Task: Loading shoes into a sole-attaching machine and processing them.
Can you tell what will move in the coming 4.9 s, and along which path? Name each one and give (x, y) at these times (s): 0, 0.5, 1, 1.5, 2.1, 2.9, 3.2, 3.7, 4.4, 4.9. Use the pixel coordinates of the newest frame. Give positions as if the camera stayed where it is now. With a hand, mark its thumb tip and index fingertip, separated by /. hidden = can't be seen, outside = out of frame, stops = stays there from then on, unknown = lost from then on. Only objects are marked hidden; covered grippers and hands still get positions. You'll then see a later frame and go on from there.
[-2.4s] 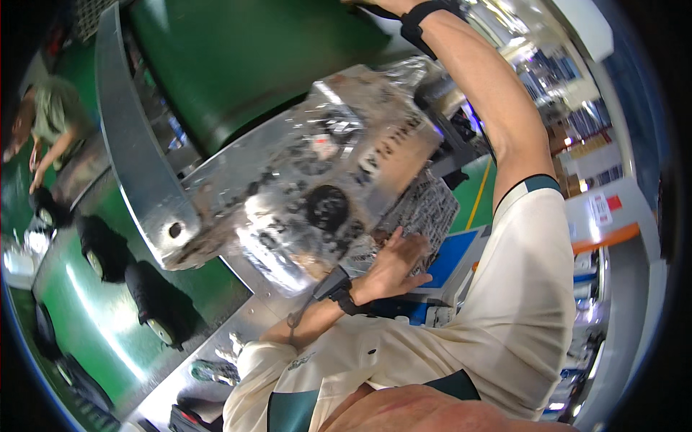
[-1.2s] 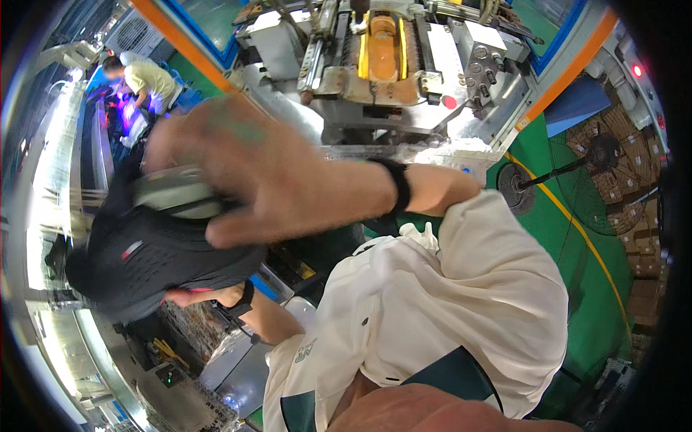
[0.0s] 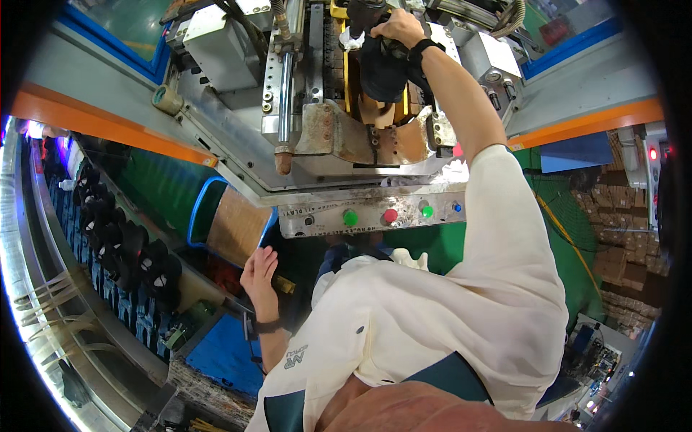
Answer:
black shoe on green last: (384, 63) (375, 71) (374, 77) (377, 53) (418, 81) (418, 81) (418, 81) (418, 81) hidden hidden
left hand: (261, 254)/(266, 248) (290, 267)/(293, 262) (301, 264)/(303, 259) (312, 254)/(313, 249) (342, 251)/(338, 243) (333, 278)/(329, 271) (343, 269)/(339, 262) (379, 263)/(371, 252) (269, 413)/(254, 408) (256, 400)/(239, 402)
right hand: (373, 34)/(391, 24) (361, 33)/(371, 24) (353, 66)/(387, 37) (355, 68)/(384, 41) (339, 219)/(338, 213) (322, 213)/(322, 207) (335, 225)/(335, 220) (357, 263)/(360, 256) (228, 394)/(223, 391) outside

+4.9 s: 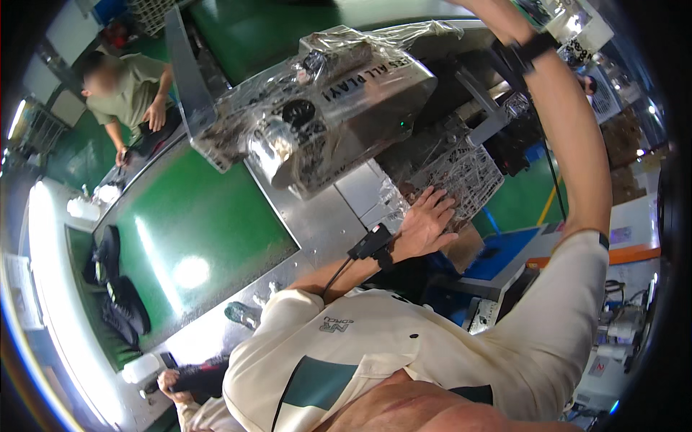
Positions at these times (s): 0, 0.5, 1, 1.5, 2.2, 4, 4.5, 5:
black shoe on green last: hidden hidden (555, 382) (550, 356) (550, 361) (234, 212) (197, 184) (197, 184)
left hand: (453, 235)/(451, 210) (449, 223)/(452, 206) (543, 356)/(542, 353) (540, 352)/(549, 340) (544, 346)/(542, 344) (223, 225)/(223, 227) (217, 207)/(195, 200) (337, 195)/(409, 206)
right hand: outside (508, 210)/(515, 205) (493, 384)/(493, 380) (432, 421)/(429, 419) (474, 411)/(473, 408) unknown

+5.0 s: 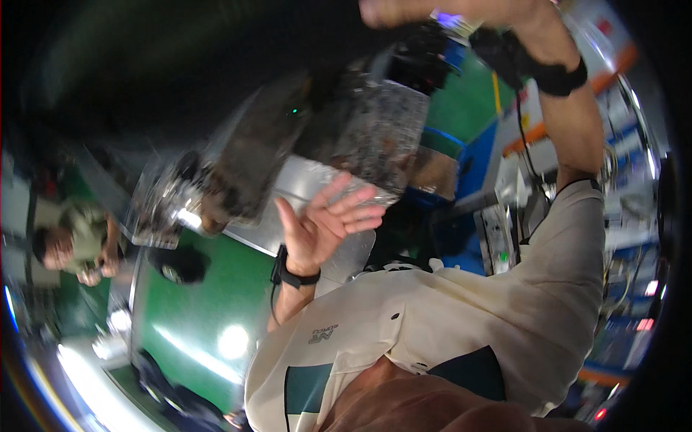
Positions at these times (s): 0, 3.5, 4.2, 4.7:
black shoe on green last: (205, 59) (576, 227) stops
left hand: (274, 206)/(344, 177) (611, 278)/(638, 243) (495, 236)/(493, 224) (463, 236)/(462, 223)

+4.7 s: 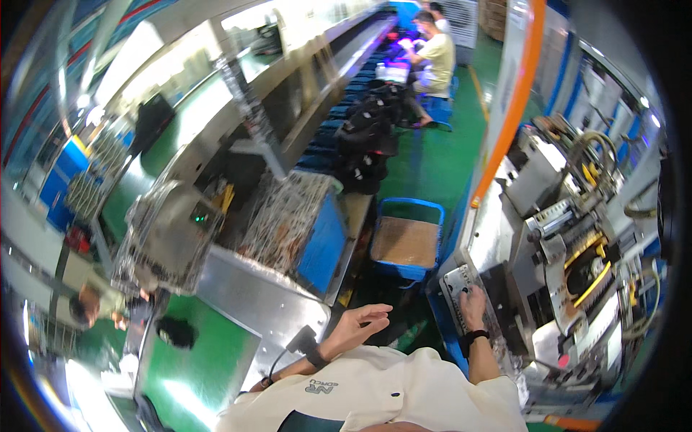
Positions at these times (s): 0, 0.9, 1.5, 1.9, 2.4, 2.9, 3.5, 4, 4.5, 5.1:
black shoe on green last: hidden hidden (620, 355) (620, 355) (599, 324) (602, 328) (405, 387) (216, 351) (175, 325) (181, 324)
left hand: (386, 321)/(390, 307) (492, 362)/(502, 349) (543, 374)/(547, 371) (583, 336)/(578, 331) (575, 325)/(577, 309) (571, 325)/(567, 321) (376, 392)/(373, 383) (212, 360)/(217, 360) (192, 336)/(182, 340) (272, 338)/(271, 334)
right hand: (463, 294)/(468, 288) (496, 359)/(504, 354) (513, 399)/(509, 396) (486, 423)/(484, 421) outside (507, 424)/(505, 422) (537, 310)/(534, 308) (161, 135)/(129, 137) unknown

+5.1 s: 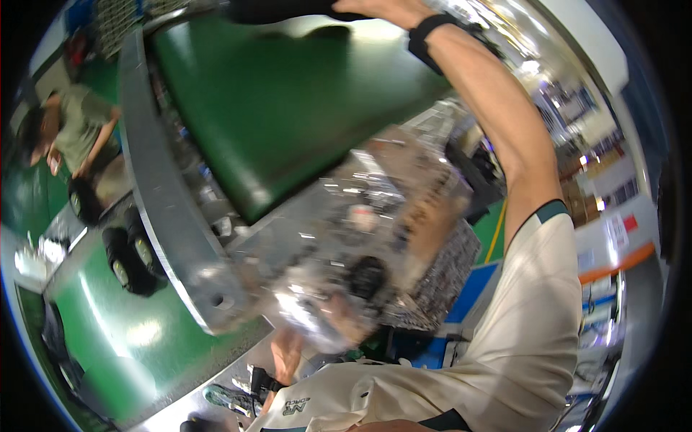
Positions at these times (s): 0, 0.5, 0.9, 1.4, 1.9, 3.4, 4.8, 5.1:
black shoe on green last: (287, 9) (621, 310) (538, 404) (526, 393) (512, 378) (540, 386) stops
left hand: (303, 335)/(296, 326) (485, 326)/(482, 255) (509, 389)/(510, 376) (510, 378)/(504, 379) (443, 316)/(432, 320) (477, 381)/(471, 386) outside outside
right hand: outside (569, 312)/(603, 263) (512, 404)/(522, 396) (534, 394)/(534, 397) (523, 372)/(525, 376) (472, 374)/(471, 375) outside outside

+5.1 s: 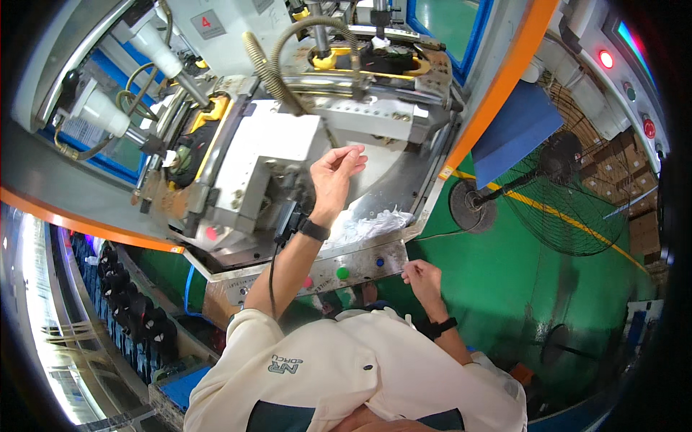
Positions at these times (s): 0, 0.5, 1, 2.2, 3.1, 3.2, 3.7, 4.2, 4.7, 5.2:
black shoe on green last: (384, 59) (384, 59) (278, 136) (241, 418) outside outside outside outside outside hidden
black shoe on green last: hidden hidden hidden hidden hidden hidden outside hidden hidden (205, 284)
left hand: (354, 151)/(358, 147) (362, 112)/(354, 118) (297, 153)/(274, 147) (276, 409)/(278, 403) outside outside outside outside outside (199, 350)/(182, 310)
right hand: (406, 266)/(404, 268) (434, 282)/(430, 283) (418, 285)/(415, 286) (312, 297)/(316, 296) unknown

